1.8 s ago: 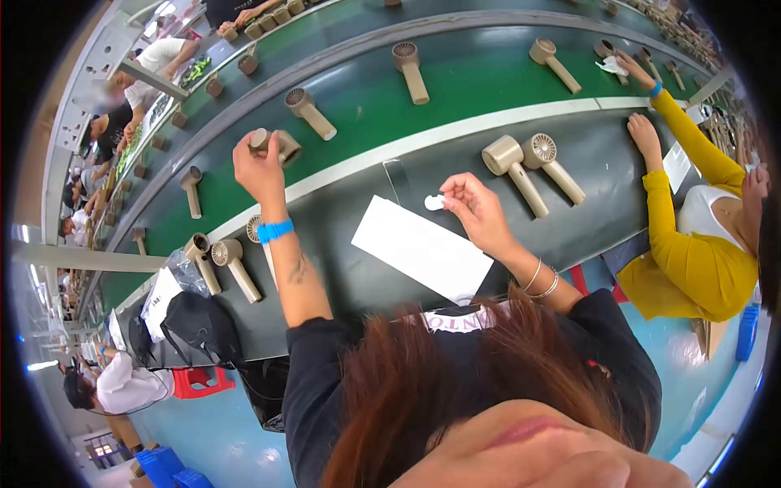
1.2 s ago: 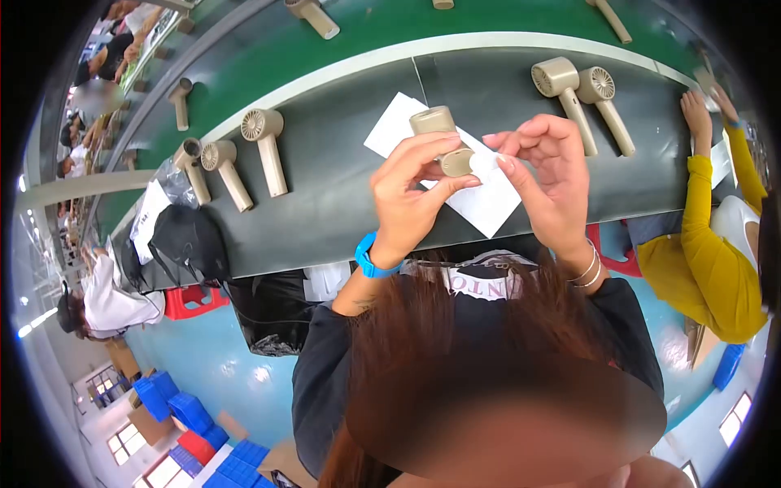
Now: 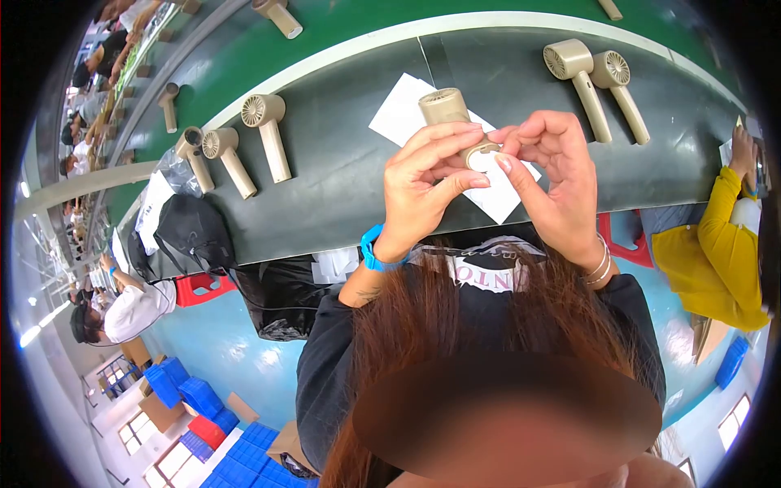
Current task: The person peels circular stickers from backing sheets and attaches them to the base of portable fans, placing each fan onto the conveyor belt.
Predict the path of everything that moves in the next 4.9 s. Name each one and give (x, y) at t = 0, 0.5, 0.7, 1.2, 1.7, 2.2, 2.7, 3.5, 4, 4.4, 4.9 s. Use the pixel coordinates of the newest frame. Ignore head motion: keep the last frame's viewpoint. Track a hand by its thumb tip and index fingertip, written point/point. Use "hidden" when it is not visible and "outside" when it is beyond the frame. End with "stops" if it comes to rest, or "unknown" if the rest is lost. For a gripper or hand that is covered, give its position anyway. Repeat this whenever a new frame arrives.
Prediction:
beige portable fan: (454, 120) (463, 114) (470, 114) (237, 65) (256, 30) (201, 75) stops
beige portable fan: outside outside outside outside outside outside outside (392, 106) (411, 109) (404, 107) (397, 107)
white sticker backing sheets: (449, 151) (449, 151) (449, 151) (449, 151) (449, 151) (448, 143) (424, 142) stops
round white sticker: (484, 160) (490, 163) (493, 165) (400, 102) hidden hidden hidden hidden hidden hidden hidden
round white sticker: hidden hidden hidden hidden hidden hidden (397, 115) (418, 112) (407, 130) (402, 130) (400, 137)
left hand: (479, 174)/(479, 134) (488, 181)/(487, 140) (492, 182)/(491, 143) (411, 103)/(396, 84) (304, 26)/(290, 19) (400, 160)/(396, 114) (335, 32)/(306, 24) (423, 124)/(387, 100) (447, 156)/(430, 114) (445, 155)/(427, 121) (444, 159)/(426, 126)
right hand: (505, 157)/(519, 128) (509, 162)/(520, 131) (512, 165)/(522, 131) (473, 115)/(465, 99) (440, 129)/(436, 119) (411, 137)/(412, 129) (438, 118)/(440, 112) (482, 120)/(486, 108) (465, 134)/(476, 94) (460, 137)/(469, 100) (457, 141)/(468, 105)

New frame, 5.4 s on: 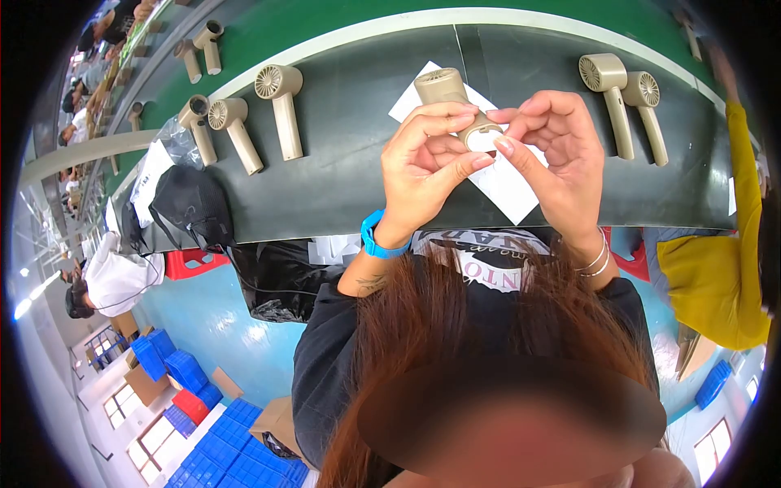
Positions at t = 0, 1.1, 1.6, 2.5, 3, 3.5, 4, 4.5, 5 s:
beige portable fan: (451, 98) outside (195, 53) stops
beige portable fan: outside outside outside outside outside outside (431, 106) stops
round white sticker: (483, 140) (385, 8) (351, 6) (292, 9) (292, 9) hidden hidden hidden hidden
round white sticker: hidden hidden hidden hidden (500, 78) (542, 96) (496, 127) (452, 160) (450, 164)
left hand: (483, 159)/(469, 120) (406, 13)/(383, 1) (390, 17)/(382, 9) (452, 121)/(442, 78) (406, 24)/(386, 14) outside (467, 146)/(438, 106) (467, 168)/(448, 123) (461, 166)/(447, 125)
right hand: (503, 144)/(521, 108) (484, 108)/(497, 86) (475, 96)/(471, 87) (465, 81)/(466, 78) (525, 88)/(527, 84) (553, 104)/(559, 100) (509, 134)/(533, 84) (482, 150)/(509, 109) (481, 153)/(503, 116)

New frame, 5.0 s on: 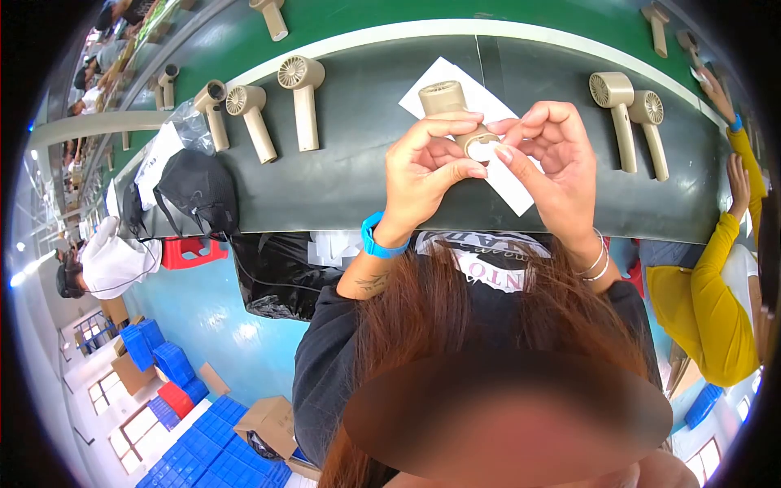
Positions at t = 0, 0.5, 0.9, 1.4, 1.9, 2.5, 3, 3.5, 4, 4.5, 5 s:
beige portable fan: (453, 110) (452, 106) (454, 104) (461, 103) (471, 104) (423, 7) outside stops
beige portable fan: (657, 28) (657, 28) (657, 28) (657, 28) (657, 28) (657, 28) (657, 28) (657, 28) (657, 28) (657, 28) outside
round white sticker: (482, 151) (483, 148) (487, 147) (492, 147) (502, 151) (434, 37) outside stops
round white sticker: hidden hidden hidden hidden hidden hidden hidden hidden hidden (553, 92) (597, 153)
left hand: (480, 164)/(471, 124) (482, 162)/(473, 126) (483, 162)/(475, 125) (488, 164)/(478, 128) (497, 163)/(489, 133) (466, 61)/(455, 42) (451, 3)/outside (439, 110)/(434, 96) (438, 111)/(433, 98) (494, 43)/(478, 29) outside
right hand: (502, 151)/(524, 119) (503, 150)/(524, 118) (505, 149)/(525, 118) (508, 150)/(529, 119) (518, 156)/(533, 128) (514, 135)/(532, 111) (502, 125)/(503, 110) (456, 84)/(457, 77) (453, 78)/(455, 72) (564, 93)/(560, 82) (596, 155)/(600, 154)

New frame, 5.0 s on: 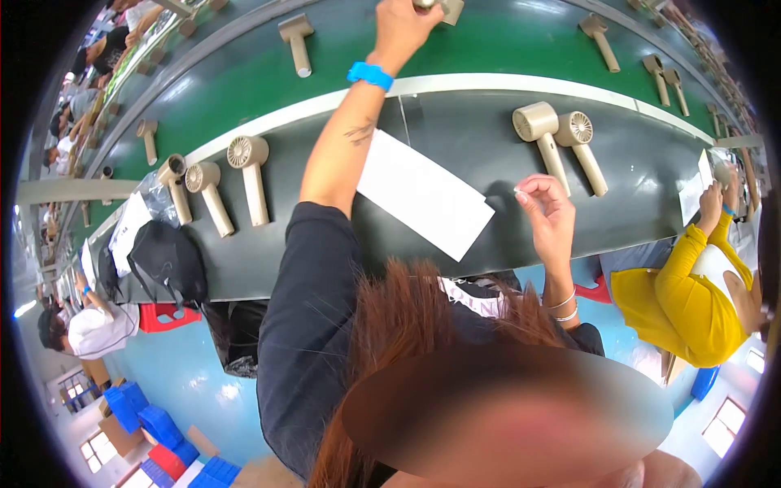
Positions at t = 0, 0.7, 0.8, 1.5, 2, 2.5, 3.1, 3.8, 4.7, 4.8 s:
beige portable fan: (442, 9) (361, 180) (360, 181) (356, 182) (362, 178) (366, 176) (378, 174) hidden (318, 73) (318, 73)
white sticker backing sheets: (423, 193) (423, 193) (423, 193) (423, 193) (423, 193) (423, 193) (423, 193) (423, 193) (401, 187) (406, 186)
round white sticker: (520, 192) (406, 207) (394, 214) (374, 208) (379, 205) (383, 202) (409, 200) hidden hidden (307, 81)
left hand: (441, 12)/outside (403, 193)/(379, 168) (403, 195)/(381, 167) (397, 209)/(381, 172) (400, 208)/(384, 173) (402, 207)/(386, 174) (422, 204)/(407, 174) (366, 44)/(354, 43) (368, 198)/(369, 151) (369, 198)/(370, 149)
right hand: (519, 194)/(523, 191) (441, 191)/(443, 183) (434, 194)/(436, 186) (411, 196)/(426, 159) (415, 194)/(431, 159) (416, 194)/(432, 160) (431, 190)/(449, 153) (402, 169)/(403, 154) (375, 167)/(373, 157) (391, 139)/(392, 129)

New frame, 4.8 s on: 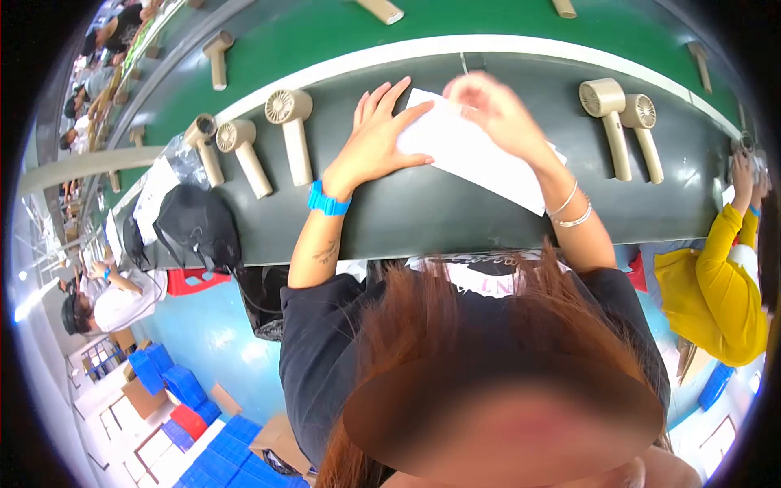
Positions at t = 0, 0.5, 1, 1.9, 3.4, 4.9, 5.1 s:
beige portable fan: (564, 7) outside (458, 130) (437, 138) (451, 133) outside outside
beige portable fan: (609, 120) (609, 120) (609, 120) (609, 120) (609, 120) (652, 116) (590, 92)
round white sticker: (449, 105) (473, 109) (510, 118) (469, 158) (474, 160) (378, 26) (378, 26)
left hand: (428, 159)/(432, 107) (428, 136)/(414, 81) (459, 137)/(455, 102) (468, 185)/(459, 139) (470, 166)/(469, 141) (647, 132)/(653, 103) (605, 111)/(600, 23)
right hand: (458, 98)/(458, 87) outside (516, 140)/(530, 115) (485, 168)/(518, 112) (517, 152)/(549, 97) (424, 172)/(420, 161) (424, 167)/(417, 150)

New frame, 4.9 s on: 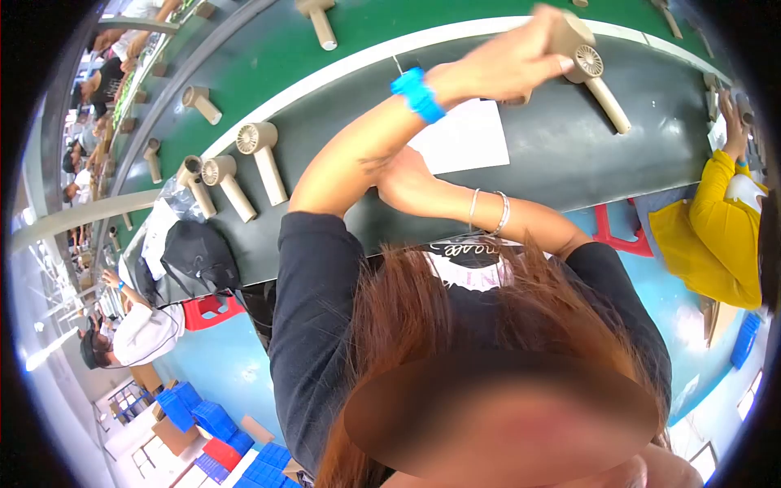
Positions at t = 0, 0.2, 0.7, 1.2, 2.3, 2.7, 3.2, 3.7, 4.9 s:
beige portable fan: (555, 46) (428, 44) (365, 133) (371, 138) (372, 141) (373, 140) (378, 137) (347, 110) (284, 39)
round white sticker: hidden hidden (426, 83) (381, 150) (391, 158) (394, 158) (416, 152) (365, 149) (302, 50)
left hand: (569, 69)/(568, 38) (476, 56)/outside (375, 146)/(366, 114) (400, 163)/(386, 128) (406, 171)/(393, 137) (408, 171)/(397, 137) (425, 164)/(416, 136) (379, 147)/(360, 126) (370, 155)/(369, 137)
right hand: (377, 172)/(371, 163) (373, 167)/(366, 153) (441, 82)/(448, 65) (413, 143)/(436, 94) (418, 149)/(440, 109) (421, 151)/(440, 110) (441, 143)/(455, 100) (436, 116)/(457, 77) (398, 165)/(392, 155)

